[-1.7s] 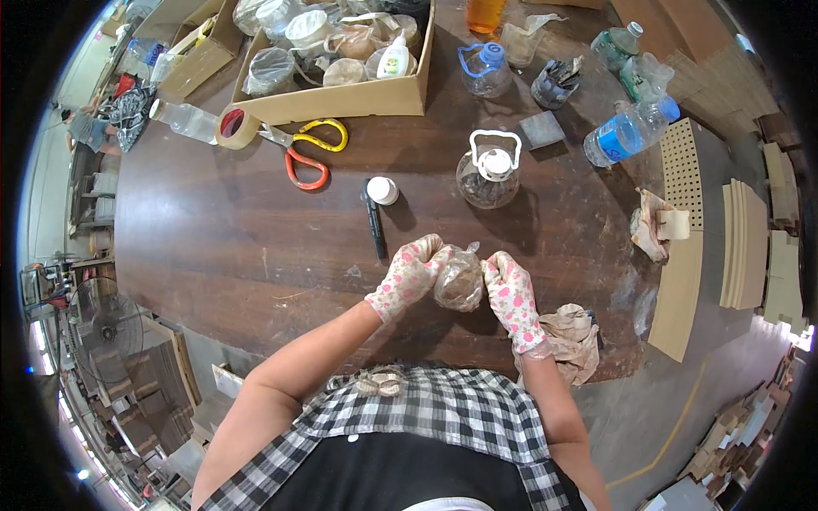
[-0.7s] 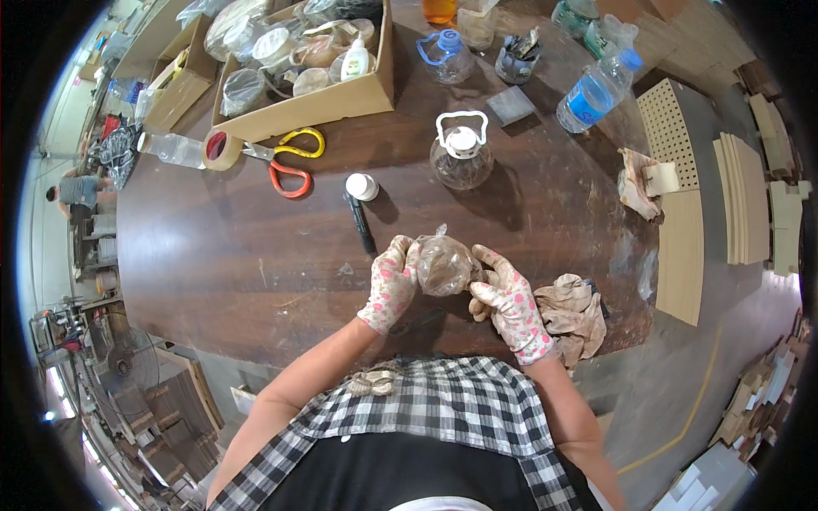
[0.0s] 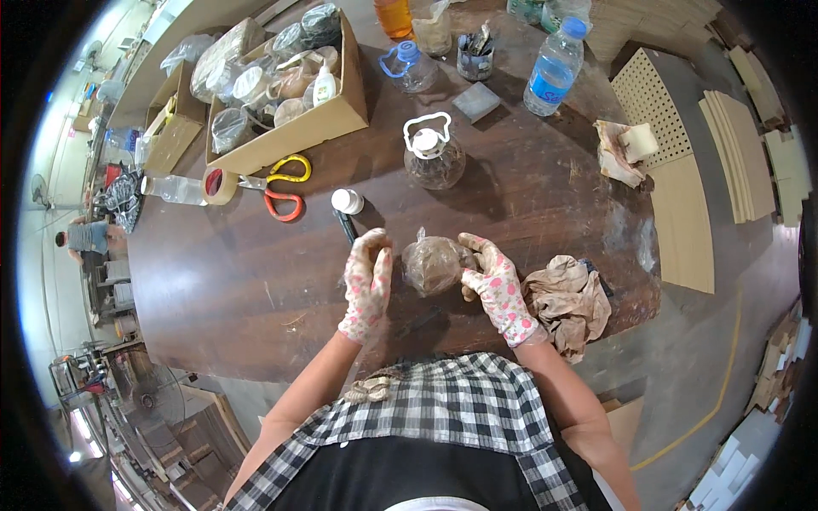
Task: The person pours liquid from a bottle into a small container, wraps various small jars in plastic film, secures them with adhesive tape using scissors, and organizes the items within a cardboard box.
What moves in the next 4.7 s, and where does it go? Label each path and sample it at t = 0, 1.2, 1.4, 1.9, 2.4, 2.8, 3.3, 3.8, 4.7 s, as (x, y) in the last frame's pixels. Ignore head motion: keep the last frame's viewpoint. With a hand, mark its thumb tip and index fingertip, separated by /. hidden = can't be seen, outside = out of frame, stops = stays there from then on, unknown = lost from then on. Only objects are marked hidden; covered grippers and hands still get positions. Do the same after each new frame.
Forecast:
small plastic-wrapped jar: (432, 264) (433, 259) (428, 264) (446, 259) (444, 260) (414, 259) (247, 304) (176, 321) (226, 294)
left hand: (394, 254)/(388, 239) (454, 283)/(431, 234) (451, 275)/(432, 239) (455, 273)/(436, 237) (462, 301)/(428, 221) (440, 289)/(398, 223) (263, 316)/(243, 278) (185, 343)/(184, 292) (241, 303)/(218, 276)
right hand: (462, 273)/(461, 239) (470, 242)/(468, 236) (434, 260)/(434, 233) (421, 289)/(446, 230) (431, 277)/(444, 230) (409, 281)/(413, 231) (278, 325)/(243, 269) (188, 320)/(176, 311) (241, 293)/(239, 279)

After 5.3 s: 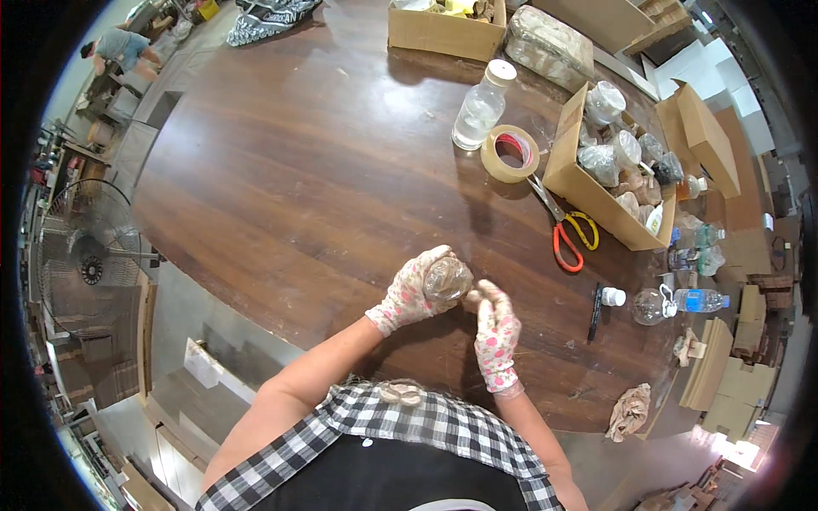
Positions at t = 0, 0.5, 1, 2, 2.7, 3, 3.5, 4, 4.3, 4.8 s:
small plastic-wrapped jar: (446, 280) (424, 287) (441, 293) (452, 289) (437, 310) (437, 313) (436, 311) (437, 305) (434, 315) (412, 306)
roll of clear packing tape: (510, 153) (510, 153) (513, 165) (494, 295) (497, 305) (506, 293) (506, 291) (512, 309) (515, 332) (529, 334)
left hand: (459, 305)/(449, 250) (448, 295)/(446, 268) (447, 308)/(446, 269) (443, 314)/(467, 281) (432, 330)/(454, 298) (432, 333)/(453, 298) (433, 333)/(454, 297) (435, 339)/(453, 294) (428, 346)/(452, 306) (410, 337)/(438, 292)
right hand: (489, 300)/(490, 280) (420, 278)/(428, 247) (496, 192)/(498, 172) (505, 279)/(495, 259) (509, 288)/(502, 269) (521, 278)/(514, 258) (486, 322)/(492, 295) (493, 326)/(487, 290) (503, 309)/(496, 307) (535, 300)/(522, 302)

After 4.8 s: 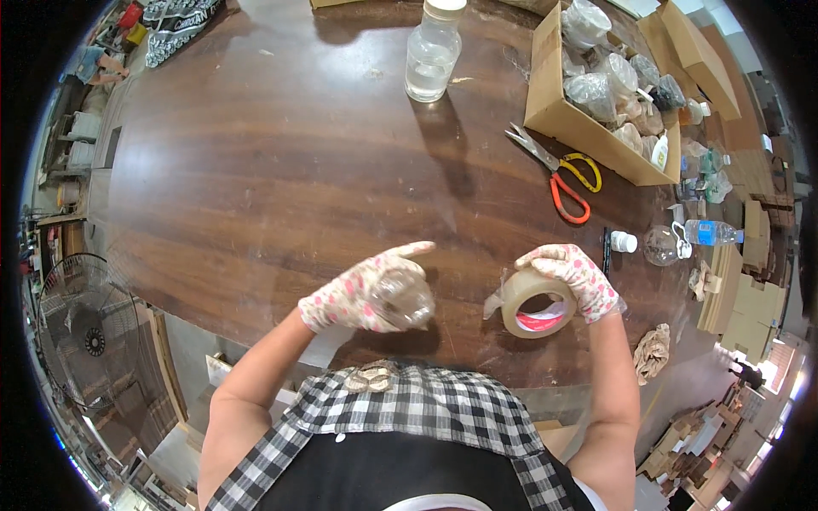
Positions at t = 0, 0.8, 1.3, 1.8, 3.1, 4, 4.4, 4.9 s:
small plastic-wrapped jar: (401, 296) (442, 303) (430, 285) (426, 287) (433, 276) (441, 282) (438, 278) (435, 272)
roll of clear packing tape: (537, 303) (505, 300) (488, 273) (504, 299) (492, 273) (514, 282) (505, 314) (486, 292)
left hand: (406, 331)/(427, 274) (449, 326)/(463, 284) (438, 310)/(443, 258) (431, 302)/(437, 266) (438, 309)/(454, 248) (440, 296)/(454, 261) (442, 292)/(452, 259) (438, 302)/(433, 240)
right hand: (538, 264)/(524, 265) (508, 253)/(491, 258) (478, 314)/(476, 281) (501, 341)/(512, 327) (489, 314)/(492, 302) (534, 280)/(528, 246) (528, 314)/(530, 275) (508, 286)/(511, 248)

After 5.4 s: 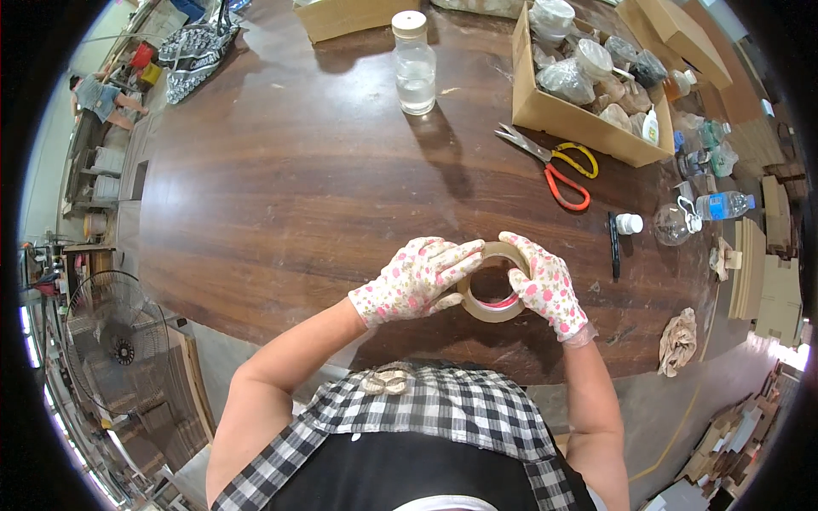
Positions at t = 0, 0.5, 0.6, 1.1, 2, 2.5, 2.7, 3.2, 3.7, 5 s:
small plastic-wrapped jar: (437, 275) (439, 278) (441, 278) (439, 278) (431, 270) (433, 266) (433, 261) (432, 266) (430, 260) (428, 250)
roll of clear packing tape: (493, 281) (506, 290) (512, 299) (466, 325) (496, 302) (463, 315) (474, 296) (481, 306) (448, 321) (428, 317)
left hand: (456, 309)/(480, 257) (457, 297)/(479, 270) (456, 295)/(478, 269) (452, 279)/(471, 244) (446, 288)/(468, 255) (449, 261)/(456, 224) (434, 252)/(435, 211) (451, 275)/(469, 255) (447, 255)/(460, 231) (446, 242)/(454, 223)
right hand: (513, 273)/(505, 235) (526, 286)/(515, 247) (534, 293)/(520, 255) (491, 321)/(488, 278) (518, 300)/(504, 255) (481, 310)/(476, 268) (490, 288)/(480, 254) (497, 308)/(491, 267) (468, 320)/(465, 278) (447, 316)/(445, 276)

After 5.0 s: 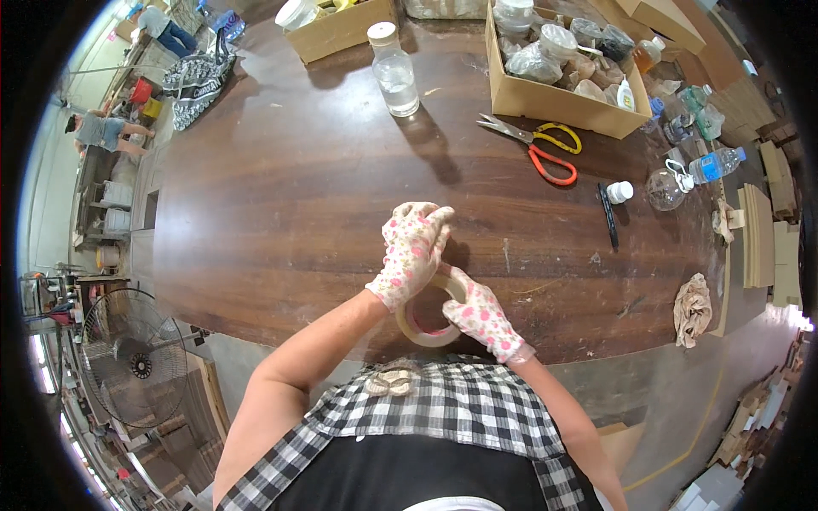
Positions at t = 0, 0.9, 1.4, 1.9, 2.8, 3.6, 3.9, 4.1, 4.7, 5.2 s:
small plastic-wrapped jar: (423, 239) (413, 231) (411, 229) (406, 228) (410, 243) stops
roll of clear packing tape: (432, 307) (465, 306) (421, 290) (437, 288) (405, 290) (401, 293) (395, 293) (398, 291) (409, 293) (412, 308)
scissors with red and yellow handles: (534, 144) (534, 144) (534, 144) (534, 144) (534, 144) (534, 144) (534, 144) (534, 144) (539, 209) (497, 319)
left hand: (440, 230)/(446, 212) (437, 244)/(447, 230) (427, 229)/(437, 211) (434, 250)/(438, 238) (384, 223)/(372, 210) (393, 277)/(398, 253) (387, 275)/(401, 256) (387, 274)/(406, 257) (404, 279)/(413, 257) (412, 288)/(419, 273)
right hand: (450, 303)/(445, 266) (478, 305)/(472, 262) (438, 285)/(437, 252) (452, 284)/(447, 245) (409, 285)/(423, 249) (447, 265)/(453, 250) (600, 226)/(603, 216) (578, 197)/(579, 178) (548, 238)/(547, 201) (520, 323)/(520, 339)

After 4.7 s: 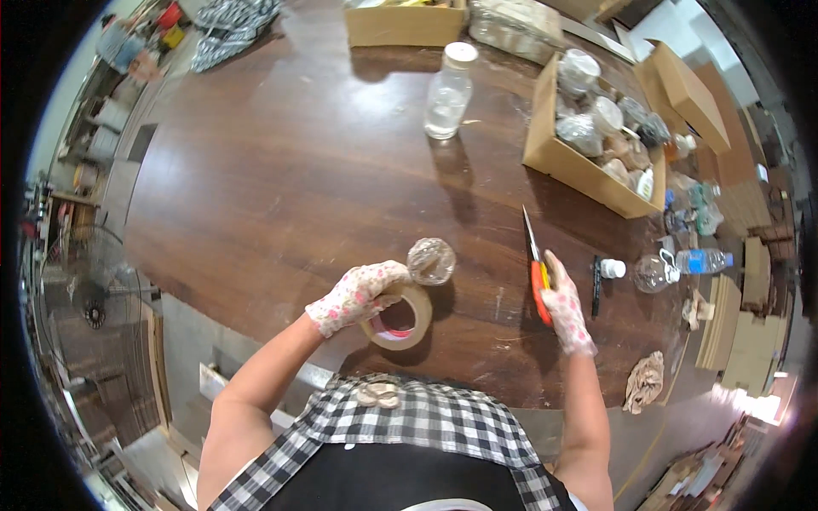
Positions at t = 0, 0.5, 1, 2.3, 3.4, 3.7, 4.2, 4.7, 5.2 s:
roll of clear packing tape: (395, 314) (395, 330) (394, 334) (371, 346) (363, 347) (363, 347) (363, 346) (361, 334) (370, 325)
scissors with red and yellow handles: (538, 266) (487, 364) (464, 294) (458, 373) (442, 368) (431, 361) (428, 365) (442, 373) (522, 312)
left hand: (393, 299)/(407, 281) (398, 310)/(409, 297) (404, 316)/(413, 305) (371, 329)/(408, 321) (360, 326)/(394, 320) (363, 326)/(391, 320) (360, 327)/(387, 317) (362, 314)/(380, 301) (364, 304)/(381, 286)
right hand: (535, 291)/(542, 256) (500, 368)/(495, 381) (465, 324)/(478, 287) (462, 395)/(473, 392) (443, 387)/(451, 382) (427, 376)/(439, 375) (427, 375)/(433, 366) (445, 389)/(442, 363) (516, 335)/(536, 297)

